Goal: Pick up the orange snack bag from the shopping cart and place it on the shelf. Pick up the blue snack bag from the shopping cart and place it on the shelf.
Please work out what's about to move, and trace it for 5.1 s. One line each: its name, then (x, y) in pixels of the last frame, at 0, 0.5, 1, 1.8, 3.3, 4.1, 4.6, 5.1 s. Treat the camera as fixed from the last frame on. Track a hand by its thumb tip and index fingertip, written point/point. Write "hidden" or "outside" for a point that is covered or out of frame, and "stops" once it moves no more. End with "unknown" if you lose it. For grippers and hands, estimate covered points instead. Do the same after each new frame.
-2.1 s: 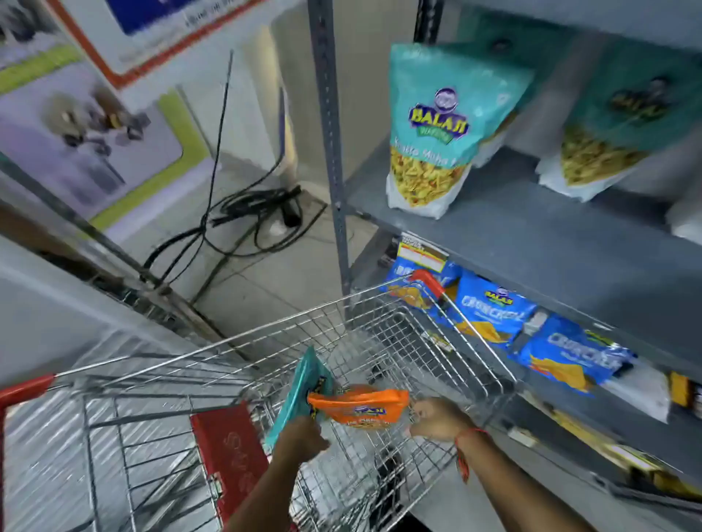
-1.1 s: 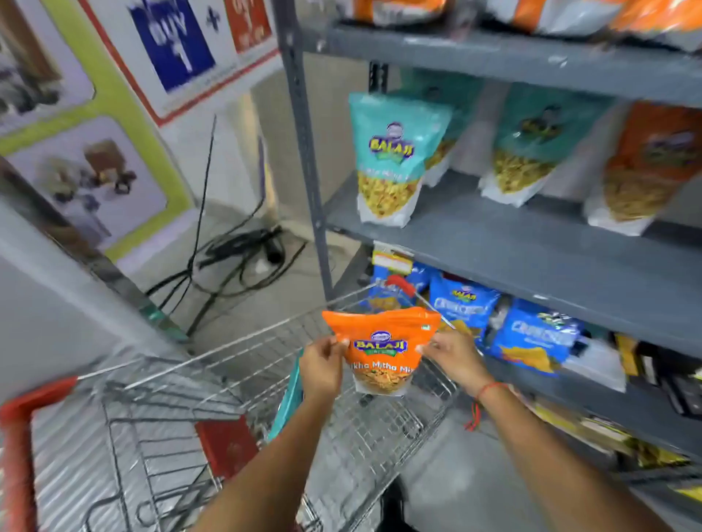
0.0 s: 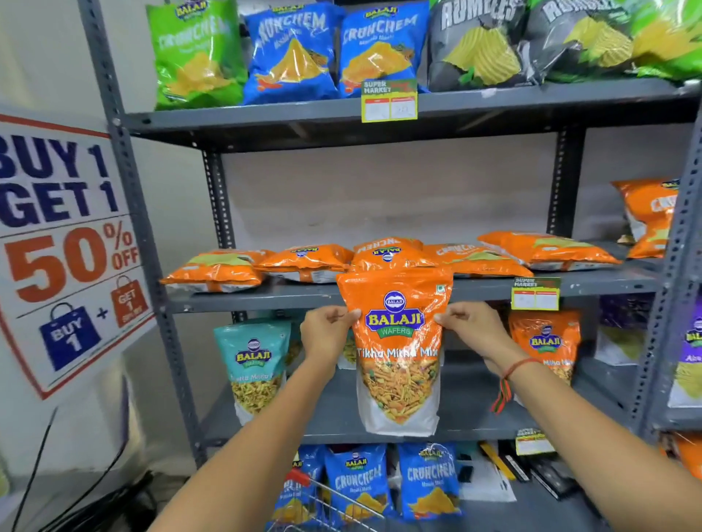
orange Balaji Tikha Mitha snack bag: (397, 349) (436, 366) (441, 366) stops
teal-blue Balaji Khatta Mitha snack bag: outside outside outside outside outside (365, 337) (353, 364) (362, 358)
left hand: (358, 309)/(356, 319) (411, 342)/(411, 354) (421, 346)/(422, 350) (179, 498)/(170, 506) outside (321, 303)/(317, 313) (321, 339)/(312, 347) (336, 340)/(335, 345)
right hand: (433, 315)/(441, 329) (464, 342)/(472, 356) (465, 343)/(468, 351) (275, 462)/(278, 440) (279, 526)/(293, 527) (399, 302)/(411, 316) (380, 340)/(390, 353) (383, 340)/(395, 351)

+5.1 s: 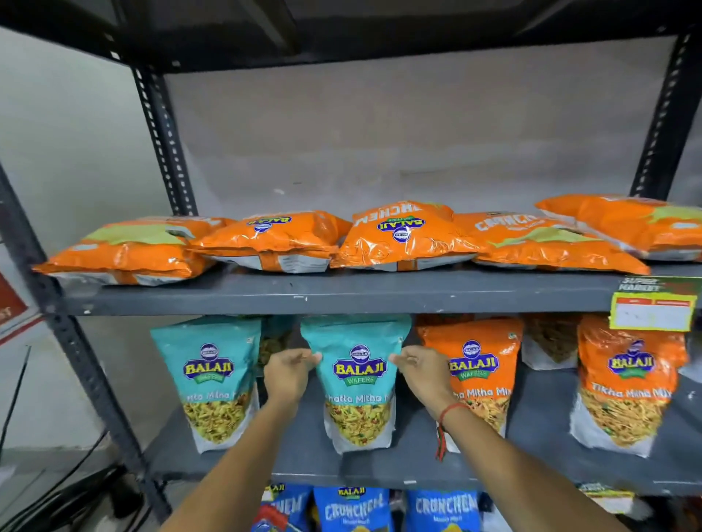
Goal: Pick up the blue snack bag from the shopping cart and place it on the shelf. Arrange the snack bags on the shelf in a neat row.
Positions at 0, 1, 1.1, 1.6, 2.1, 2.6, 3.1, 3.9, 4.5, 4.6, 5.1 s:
orange Balaji Tikha Mitha snack bag: (627, 384) (627, 384) (627, 384) (627, 384) (627, 384) (627, 384) (627, 384) (627, 379) (648, 387) (648, 387) hidden
left hand: (322, 353)/(320, 361) (345, 435)/(327, 411) (343, 433)/(326, 410) (383, 435)/(367, 421) (459, 452)/(432, 423) (463, 436)/(438, 421) (570, 448)/(550, 432) (615, 442)/(576, 415) (416, 496)/(380, 463) (351, 500)/(317, 472) (213, 469)/(185, 463)
right hand: (390, 354)/(407, 375) (353, 439)/(367, 413) (350, 438)/(365, 411) (411, 453)/(436, 413) (496, 453)/(515, 423) (489, 444)/(492, 411) (634, 459)/(645, 442) (631, 448)/(634, 416) (495, 492)/(515, 467) (431, 511)/(446, 475) (253, 485)/(270, 441)

